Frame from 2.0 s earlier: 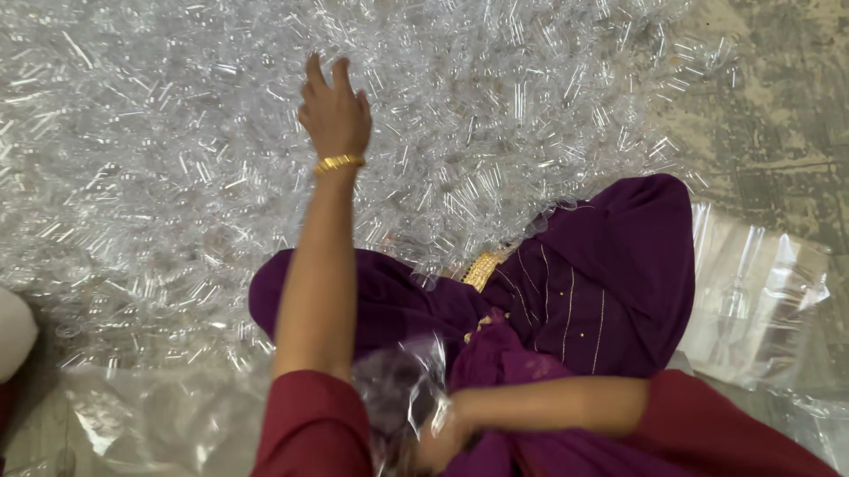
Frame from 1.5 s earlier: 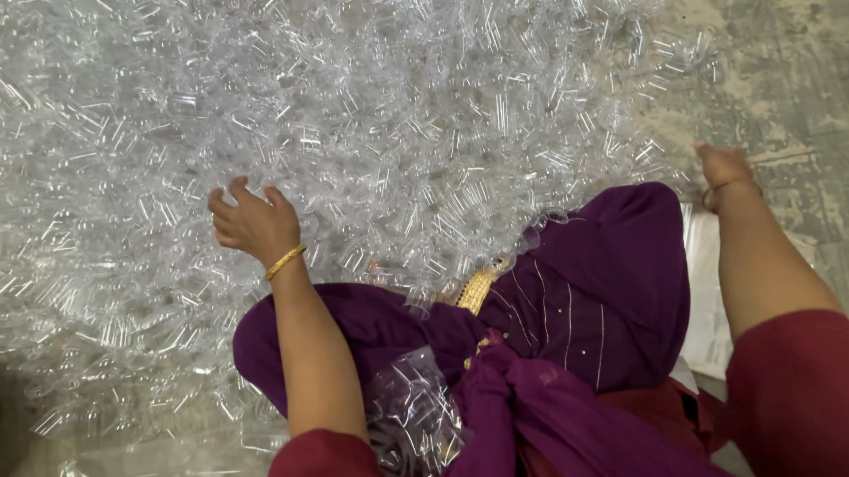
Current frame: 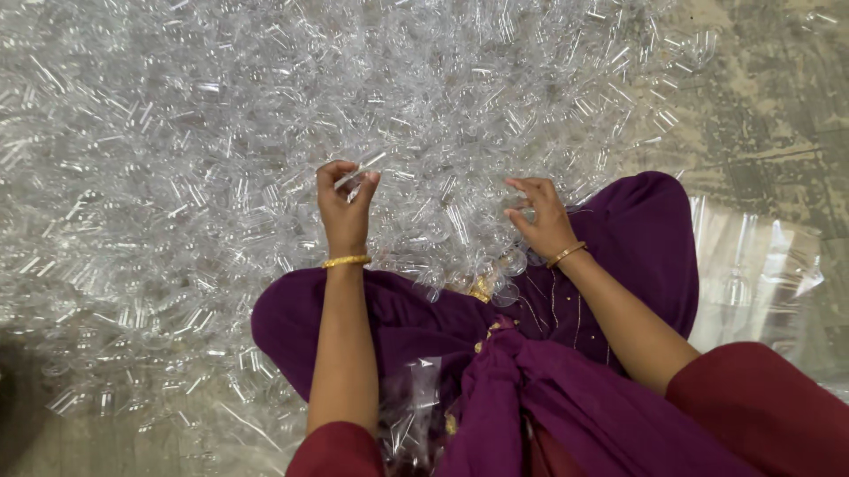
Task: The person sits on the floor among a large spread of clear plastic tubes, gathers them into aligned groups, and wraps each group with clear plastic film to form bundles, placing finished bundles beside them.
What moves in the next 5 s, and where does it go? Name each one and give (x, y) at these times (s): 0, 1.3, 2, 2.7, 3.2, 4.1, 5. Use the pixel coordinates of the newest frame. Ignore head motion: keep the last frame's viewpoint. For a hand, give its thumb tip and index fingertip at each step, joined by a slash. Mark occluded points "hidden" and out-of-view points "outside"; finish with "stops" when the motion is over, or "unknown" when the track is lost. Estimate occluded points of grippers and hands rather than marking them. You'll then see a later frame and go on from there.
stack of clear plastic tubes: (358, 174) (456, 182) (446, 173) (405, 167) (393, 162) (430, 158) (374, 138)
left hand: (375, 175)/(351, 167) (427, 187)/(441, 173) (422, 186)/(428, 174) (400, 200)/(391, 171) (398, 194)/(377, 160) (410, 209)/(398, 163) (379, 187)/(354, 142)
right hand: (509, 212)/(509, 179) (481, 141)/(464, 133) (494, 148)/(498, 119) (505, 174)/(501, 163) (475, 140)/(480, 139) (466, 138)/(469, 139) (429, 189)/(429, 153)

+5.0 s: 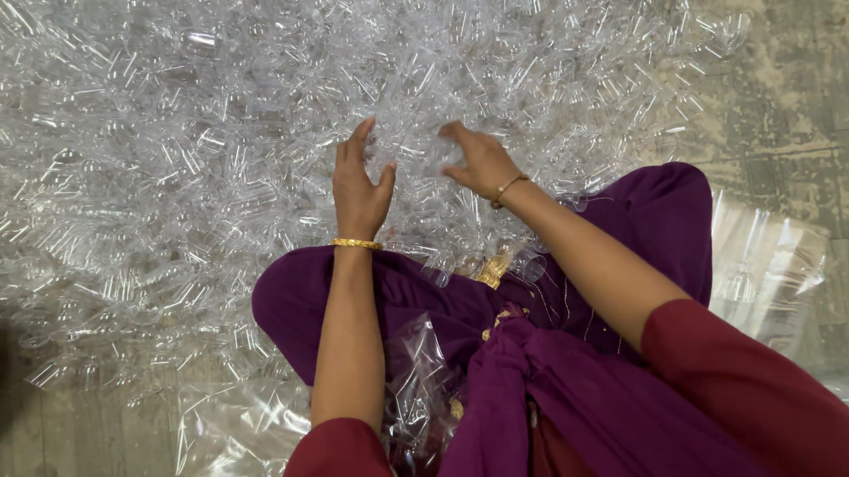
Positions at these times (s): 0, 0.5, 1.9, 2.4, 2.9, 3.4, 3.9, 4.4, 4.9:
clear plastic bag: (405, 404) (405, 404) (405, 404) (405, 404) (405, 404) (325, 370) (413, 212) (471, 160) (708, 192)
stack of clear plastic tubes: (391, 113) (393, 105) (403, 105) (503, 129) (489, 67) (565, 85) (585, 105) (538, 151) (586, 193)
left hand: (392, 166)/(369, 116) (389, 159)/(366, 111) (388, 174)/(373, 125) (442, 194)/(451, 146) (513, 190)/(518, 134) (525, 366)/(527, 342) (453, 119)/(457, 115) (647, 130)/(672, 106) outside
right hand: (442, 170)/(445, 131) (470, 208)/(464, 160) (468, 160)/(488, 128) (587, 129)/(601, 90) (525, 206)/(524, 156) (584, 183)/(614, 143) (658, 192)/(686, 151) (616, 221)/(598, 190) (635, 263)/(631, 212)

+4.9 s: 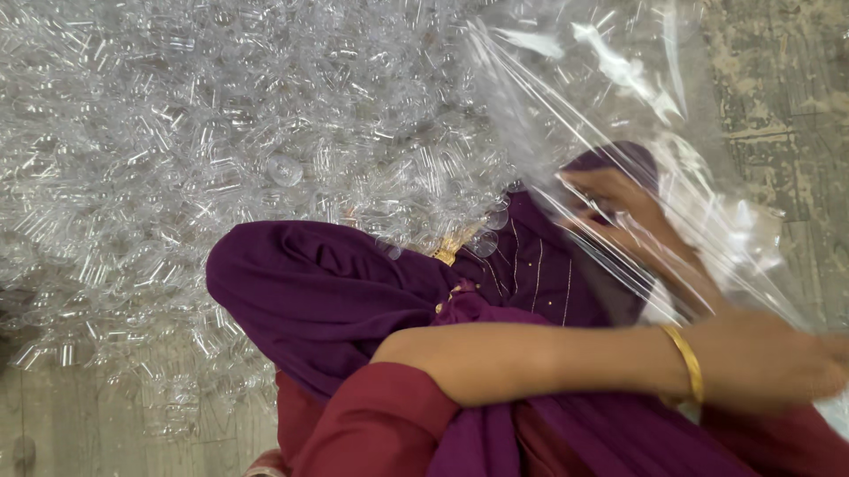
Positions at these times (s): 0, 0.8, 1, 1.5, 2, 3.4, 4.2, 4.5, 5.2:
clear plastic bag: (630, 159) (627, 213) (609, 226) (537, 226) stops
stack of clear plastic tubes: (537, 172) (561, 229) (546, 261) (515, 264) stops
stack of clear plastic tubes: hidden hidden hidden hidden (350, 144) (392, 136) (382, 140) (391, 135) (374, 133)
left hand: (800, 383)/(803, 377) (457, 223)/(482, 187) (447, 174)/(466, 135) (377, 99)/(369, 45) (331, 124)/(339, 104) (380, 136)/(393, 123) (354, 117)/(385, 108) (357, 115)/(382, 102) (341, 111)/(369, 97)
right hand: (566, 230)/(563, 182) (642, 296)/(621, 255) (618, 312)/(598, 275) (698, 277)/(673, 268) (499, 176)/(488, 163) (435, 115)/(444, 83) (418, 105)/(418, 76) (421, 86)/(419, 89) (417, 102)/(419, 84)

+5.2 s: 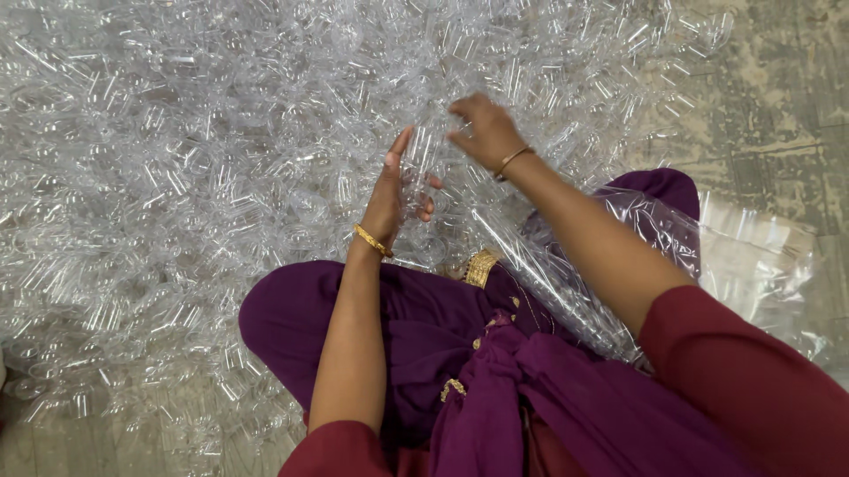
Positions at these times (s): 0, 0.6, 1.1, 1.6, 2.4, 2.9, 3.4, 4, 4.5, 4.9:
stack of clear plastic tubes: (418, 170) (453, 173) (432, 150) (443, 146) (457, 150) (447, 140) (413, 100) (372, 91) (429, 110) (446, 109)
left hand: (388, 152)/(408, 129) (430, 171)/(440, 143) (431, 192)/(407, 139) (436, 199)/(415, 150) (432, 202)/(420, 152) (423, 195)/(409, 147) (413, 172)/(381, 133) (411, 162)/(392, 132) (435, 178)/(423, 144) (446, 190)/(434, 152)
right hand: (453, 128)/(456, 110) (472, 119)/(465, 121) (512, 151)/(500, 139) (490, 157)/(489, 143) (518, 135)/(497, 102) (549, 93)/(551, 78) (478, 125)/(489, 102) (452, 183)/(447, 162) (461, 208)/(449, 178) (468, 196)/(461, 171)

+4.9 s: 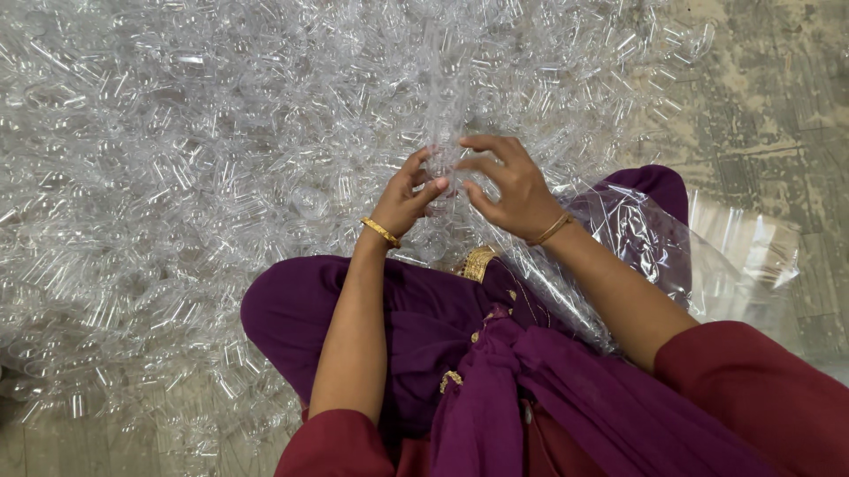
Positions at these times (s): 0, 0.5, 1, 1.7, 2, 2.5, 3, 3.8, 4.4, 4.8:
clear plastic bag: (610, 252) (610, 252) (610, 252) (610, 252) (605, 271) (614, 251) (635, 272) (575, 257) stops
stack of clear plastic tubes: (444, 106) (464, 115) (403, 81) (479, 87) (719, 177) (763, 339) (574, 279) (568, 262) stops
left hand: (445, 182)/(434, 146) (452, 192)/(442, 153) (422, 160)/(402, 121) (513, 140)/(483, 93) (712, 320)/(718, 295) (713, 283)/(782, 248) outside (439, 210)/(432, 171) (427, 142)/(404, 114) (419, 129)/(410, 114)
right hand: (467, 184)/(461, 159) (489, 146)/(486, 113) (520, 173)/(514, 140) (518, 184)/(532, 147) (727, 239)/(769, 207) (842, 405)/outside (703, 339)/(694, 303) (666, 147)/(668, 130) (487, 102)/(490, 102) (433, 115)/(431, 107)

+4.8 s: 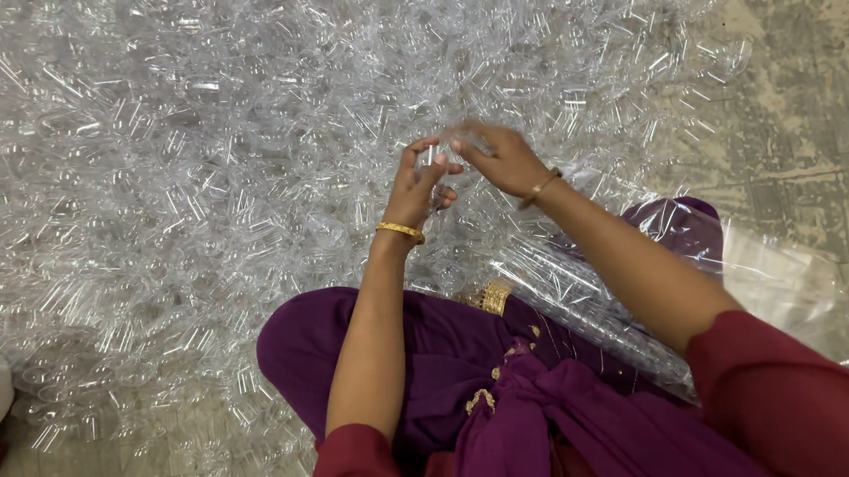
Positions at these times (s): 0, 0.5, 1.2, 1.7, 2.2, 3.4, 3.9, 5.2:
stack of clear plastic tubes: (435, 170) (446, 170) (439, 166) (440, 176) (430, 187) (445, 192) (453, 184) (465, 157)
left hand: (444, 161)/(433, 141) (440, 150)/(428, 127) (405, 141)/(426, 115) (413, 143)/(417, 118) (408, 144)/(417, 131) (422, 155)/(435, 134) (429, 161)/(450, 138) (434, 176)/(452, 140)
right hand: (459, 145)/(456, 136) (463, 127)/(454, 118) (456, 92)/(456, 84) (459, 105)/(444, 100) (451, 73)/(449, 69) (483, 111)/(474, 106) (486, 131)/(481, 127) (542, 120)/(543, 97)

